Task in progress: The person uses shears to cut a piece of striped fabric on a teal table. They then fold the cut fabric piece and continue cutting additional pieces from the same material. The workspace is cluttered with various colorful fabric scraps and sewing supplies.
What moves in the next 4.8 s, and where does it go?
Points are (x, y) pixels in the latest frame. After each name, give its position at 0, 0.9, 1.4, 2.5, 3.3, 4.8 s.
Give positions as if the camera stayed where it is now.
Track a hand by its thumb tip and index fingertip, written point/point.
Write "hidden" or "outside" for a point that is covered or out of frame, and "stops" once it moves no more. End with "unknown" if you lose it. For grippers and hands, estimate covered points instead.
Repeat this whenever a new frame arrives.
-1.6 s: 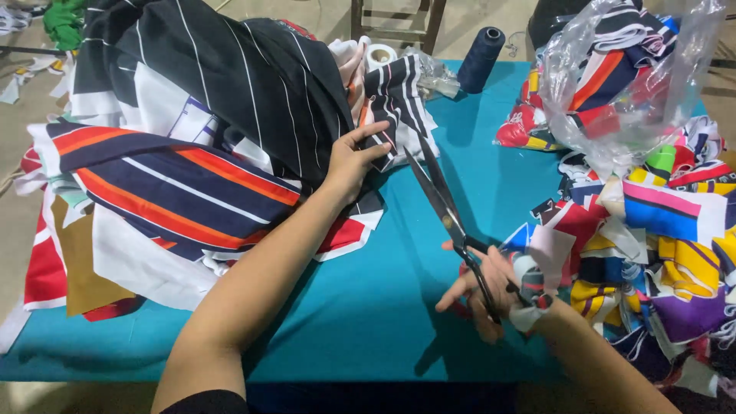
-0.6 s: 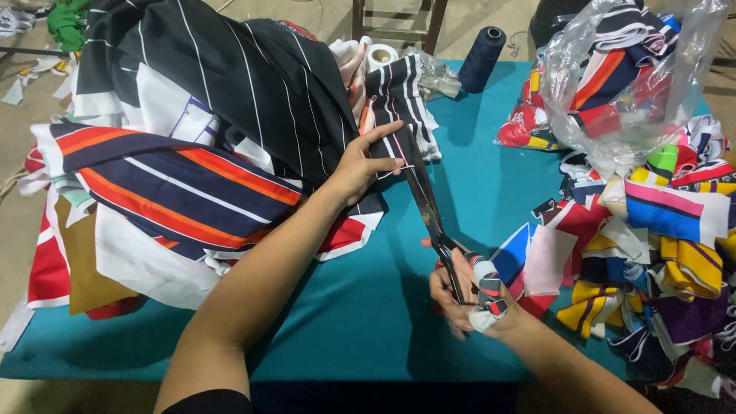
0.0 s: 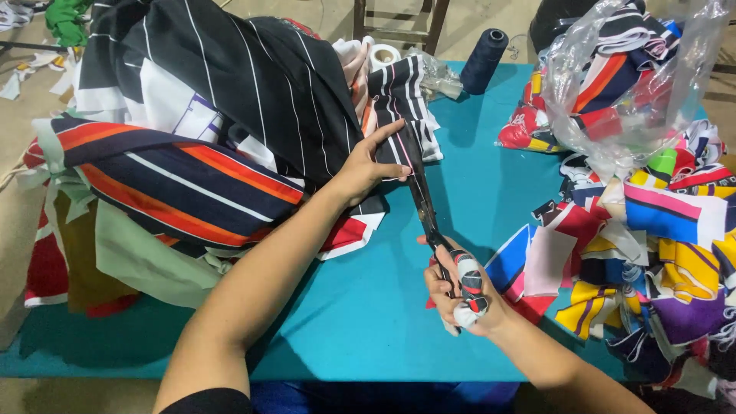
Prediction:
large tailor's shears with wrapped handle: (434, 232) (431, 232) (428, 232) (492, 252) (471, 139) (457, 181)
black-and-white striped fabric strip: (398, 124) (399, 124) (399, 123) (399, 124) (417, 150) (391, 114)
left hand: (407, 171)/(402, 121) (409, 183)/(405, 121) (410, 187)/(406, 122) (391, 137)/(405, 126) (429, 175)/(449, 146) (375, 129)/(370, 94)
right hand: (439, 244)/(418, 252) (435, 258)/(419, 246) (428, 259)/(417, 246) (508, 315)/(492, 270) (442, 181)/(466, 144) (489, 197)/(449, 174)

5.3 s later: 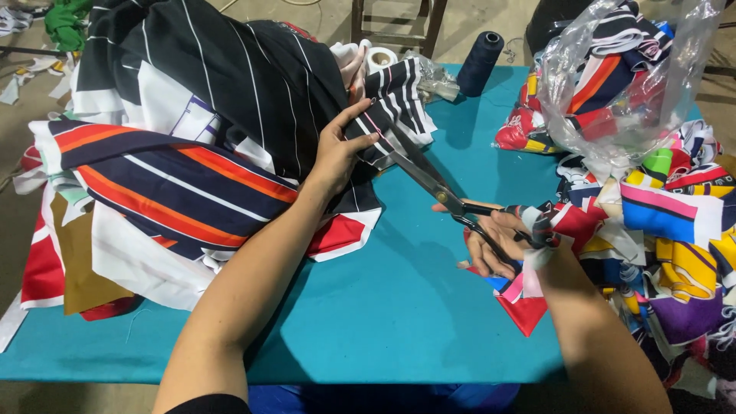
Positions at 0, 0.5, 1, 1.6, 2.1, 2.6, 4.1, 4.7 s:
large tailor's shears with wrapped handle: (451, 201) (421, 203) (421, 208) stops
left hand: (377, 136)/(366, 99) (392, 161)/(376, 102) (398, 171)/(377, 107) (399, 172)/(379, 108) (399, 164)/(378, 108) (376, 134)/(371, 96) (399, 163)/(376, 102) (402, 170)/(381, 107)
right hand: (491, 213)/(443, 208) (432, 221)/(412, 203) (426, 228)/(416, 213) (420, 223)/(410, 207) (414, 226)/(406, 210) stops

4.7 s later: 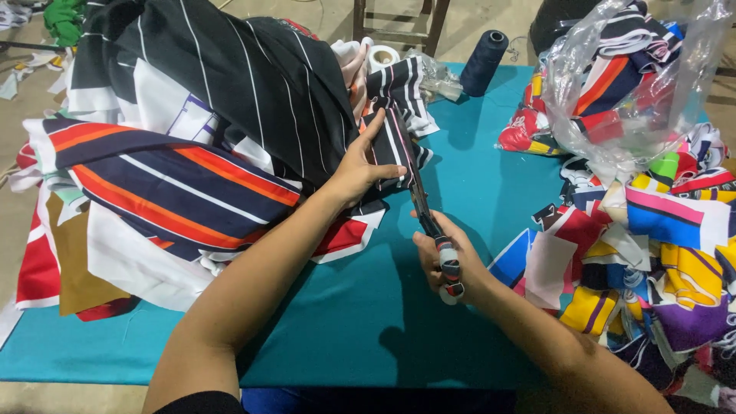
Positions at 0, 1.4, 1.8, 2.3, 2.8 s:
left hand: (403, 173)/(382, 108) (396, 154)/(383, 105) (398, 158)/(383, 103) (398, 156)/(379, 102) (400, 164)/(380, 101)

